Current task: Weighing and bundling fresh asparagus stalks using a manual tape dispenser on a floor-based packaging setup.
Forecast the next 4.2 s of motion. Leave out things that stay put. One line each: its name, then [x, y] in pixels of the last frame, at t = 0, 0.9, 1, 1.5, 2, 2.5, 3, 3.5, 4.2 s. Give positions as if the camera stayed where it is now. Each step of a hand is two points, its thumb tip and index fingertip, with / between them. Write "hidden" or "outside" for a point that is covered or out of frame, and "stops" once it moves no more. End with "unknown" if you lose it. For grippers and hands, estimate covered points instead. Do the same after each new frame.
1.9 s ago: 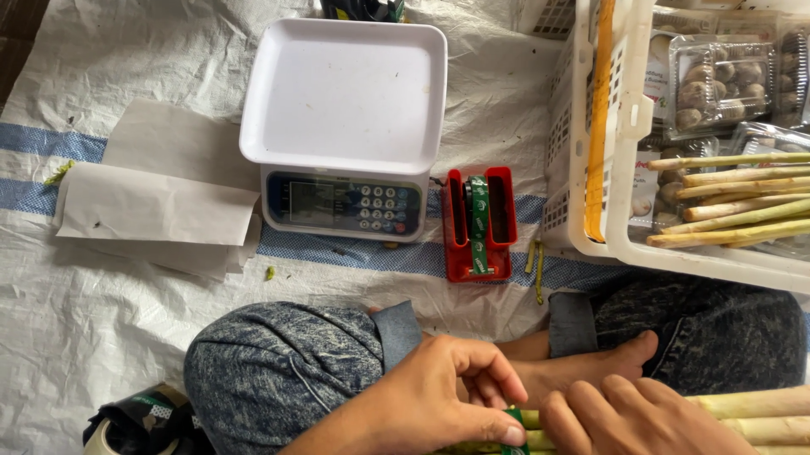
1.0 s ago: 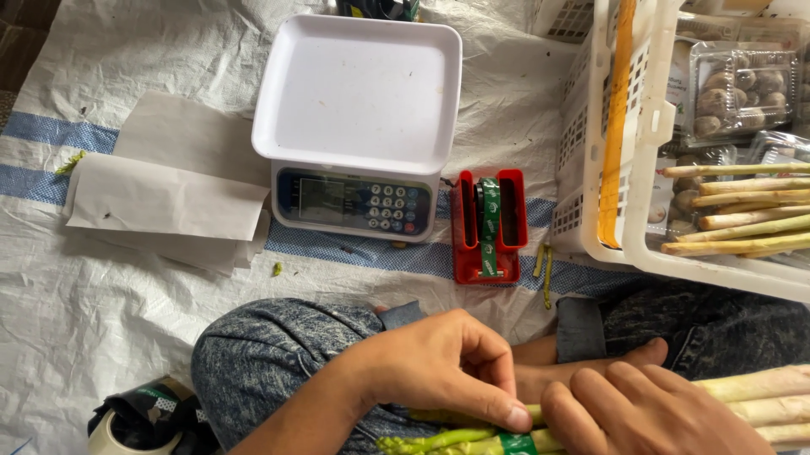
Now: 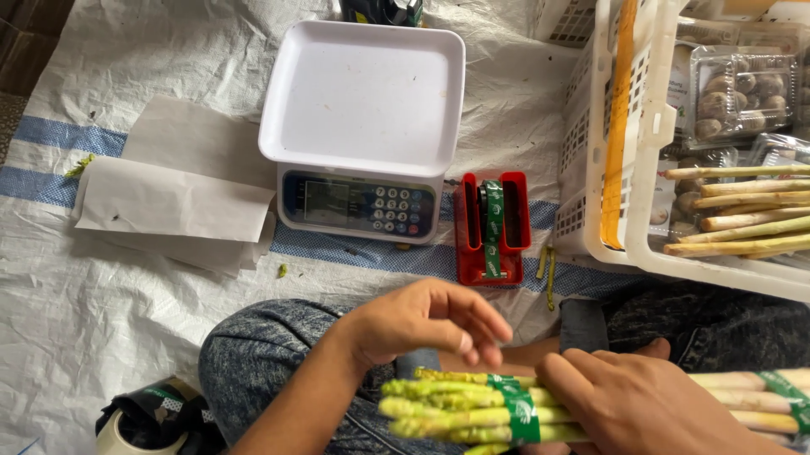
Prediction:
asparagus bundle with green tape bands: [607, 404] [464, 247] [428, 230] [102, 274] [181, 232] [192, 169] [151, 200] [168, 203] [178, 192]
folded white paper sheet: [177, 192] [177, 192] [177, 192] [177, 192] [155, 192] stops
left hand: [468, 349]/[499, 338] [496, 316]/[496, 296] [469, 289]/[466, 272] [147, 255]/[146, 254] [197, 224]/[204, 224] [231, 189]/[225, 179] [190, 201]/[175, 212] [193, 192]/[186, 211] [177, 192]/[176, 188]
right hand: [563, 432]/[571, 399] [481, 230]/[452, 221] [480, 242]/[449, 235] [481, 311]/[469, 305] [474, 311]/[463, 304] [480, 310]/[470, 306] [485, 308]/[476, 302] [488, 311]/[480, 306] [483, 318]/[474, 311]

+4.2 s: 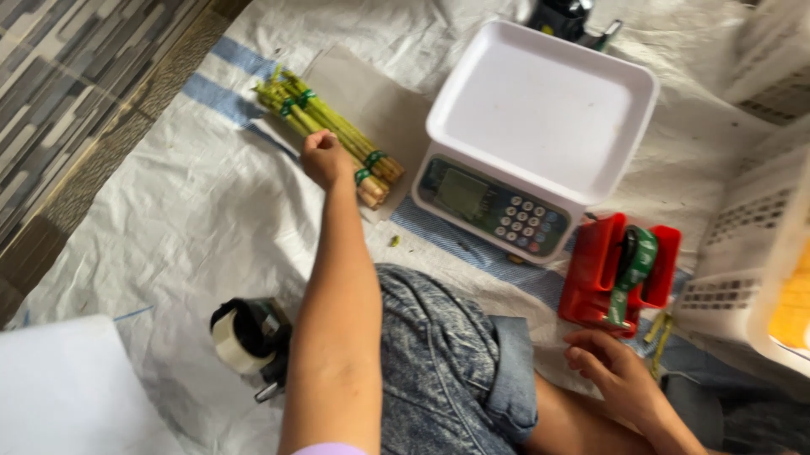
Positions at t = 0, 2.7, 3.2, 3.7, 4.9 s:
bunch of loose asparagus stalks: hidden outside outside outside [587, 222]
left hand: [331, 137]/[332, 133] outside outside outside [623, 270]/[610, 271]

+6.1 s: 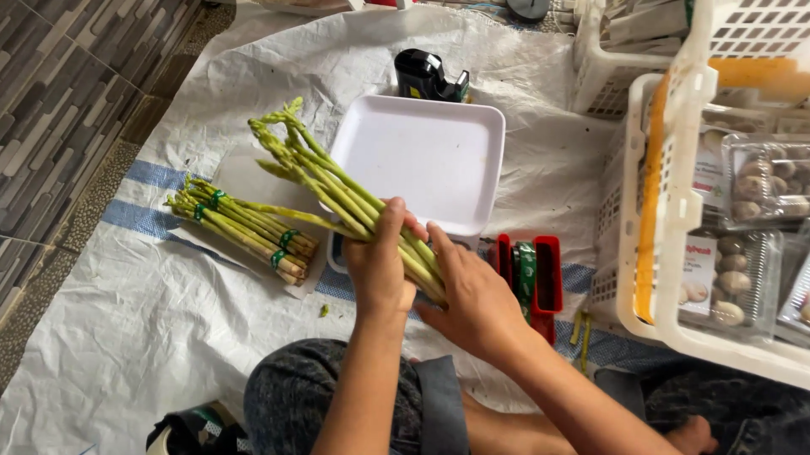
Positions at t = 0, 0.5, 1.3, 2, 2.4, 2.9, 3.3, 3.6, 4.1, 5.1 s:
bunch of loose asparagus stalks: [361, 212] [357, 140] [369, 174] [379, 173] [379, 173] [379, 173] [379, 173] [379, 173] [379, 173] [398, 175]
short single asparagus stalk: hidden hidden hidden hidden hidden outside outside outside [395, 203] [402, 216]
left hand: [395, 201]/[386, 204] [245, 206]/[249, 204] [206, 224]/[202, 221] [215, 230]/[208, 218] [217, 236]/[213, 221] [225, 237]/[219, 218] [234, 229]/[229, 212] [265, 219]/[263, 200] [383, 215]/[386, 204] [415, 220]/[419, 225]
right hand: [425, 307]/[437, 223] [421, 203]/[420, 174] [415, 204]/[408, 159] [405, 108]/[400, 57] [623, 75]/[623, 56] outside outside outside [388, 188]/[398, 172] [416, 158]/[428, 135]

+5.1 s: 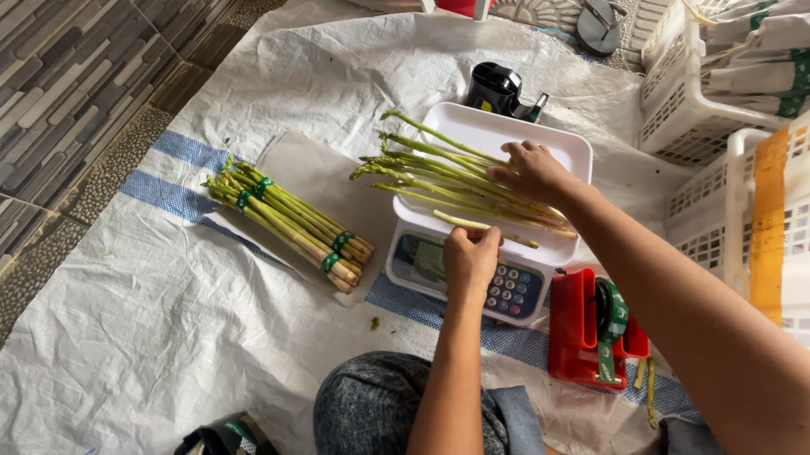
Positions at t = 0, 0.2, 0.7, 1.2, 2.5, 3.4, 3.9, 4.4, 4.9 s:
bunch of loose asparagus stalks: [466, 183] [463, 185] [467, 183] [510, 154] [650, 311] [658, 315] [661, 310] [640, 307] [646, 303]
short single asparagus stalk: [485, 229] [480, 231] [466, 230] [500, 222] [687, 333] [650, 337] [648, 328] [619, 325] [626, 318]
left hand: [499, 235]/[497, 240] [492, 240]/[488, 242] [477, 240]/[472, 240] [510, 229]/[507, 218] [688, 365]/[676, 355] [661, 340]/[588, 277] [654, 322]/[638, 307] [633, 320]/[606, 293] [656, 329]/[619, 289]
right hand: [492, 171]/[502, 149] [480, 220]/[491, 158] [483, 210]/[477, 176] [508, 187]/[499, 170] [656, 333]/[628, 307] [657, 332]/[620, 295] [657, 317]/[637, 277] [636, 320]/[621, 292] [649, 313]/[635, 288]

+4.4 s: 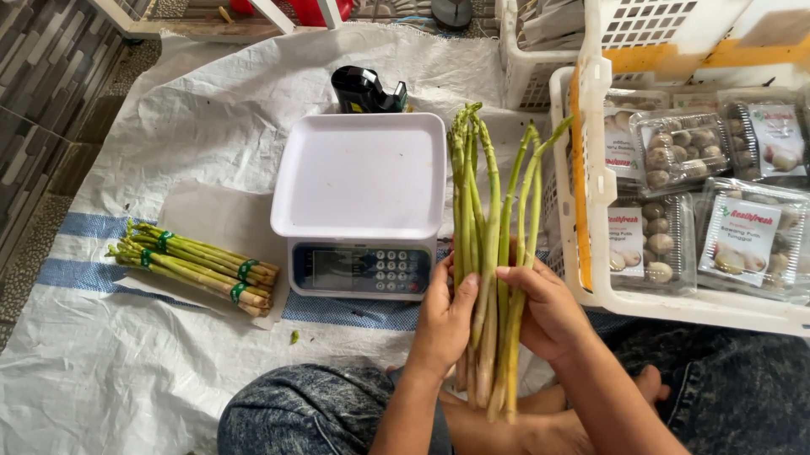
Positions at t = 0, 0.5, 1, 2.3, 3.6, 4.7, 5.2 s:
bunch of loose asparagus stalks: [496, 259] [498, 254] [502, 253] [521, 250] [513, 256] [500, 245] [551, 249]
short single asparagus stalk: [486, 281] [488, 272] [492, 275] [515, 267] [515, 283] hidden hidden
left hand: [477, 274]/[466, 254] [494, 277]/[474, 248] [513, 334]/[507, 281] [520, 310]/[522, 266] [500, 310]/[498, 276] [511, 319]/[467, 241] [531, 349]/[520, 284]
right hand: [505, 271]/[494, 248] [511, 261]/[504, 240] [499, 281]/[497, 239] [507, 270]/[513, 240] [503, 279]/[516, 227] [502, 277]/[523, 206] [504, 294]/[495, 251]

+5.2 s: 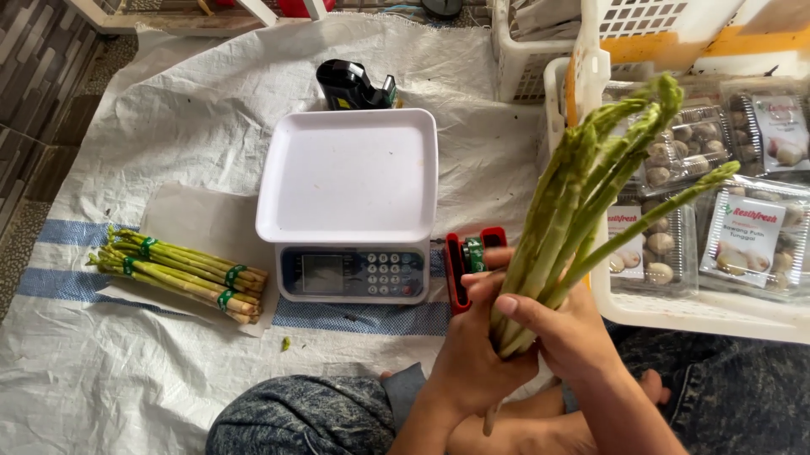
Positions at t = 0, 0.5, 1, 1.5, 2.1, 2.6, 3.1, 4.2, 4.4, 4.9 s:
bunch of loose asparagus stalks: [551, 253] [697, 268] [774, 315] [756, 301] [583, 284] [502, 285] [500, 288] [513, 282] [566, 271] [563, 275]
left hand: [530, 358]/[518, 289] [481, 312]/[475, 289] [470, 341]/[471, 319] [474, 296]/[475, 275] [529, 361]/[515, 293] [502, 311]/[487, 283] [515, 306]/[488, 266] [532, 328]/[517, 288] [543, 348]/[524, 313] [552, 384]/[533, 368]
right hand: [502, 303]/[492, 255] [602, 316]/[607, 284] [734, 325]/[734, 293] [715, 314]/[715, 283] [492, 330]/[497, 308] [455, 317]/[460, 295] [461, 338]/[468, 267] [468, 310]/[477, 297] [503, 300]/[511, 295] [559, 375]/[489, 272]

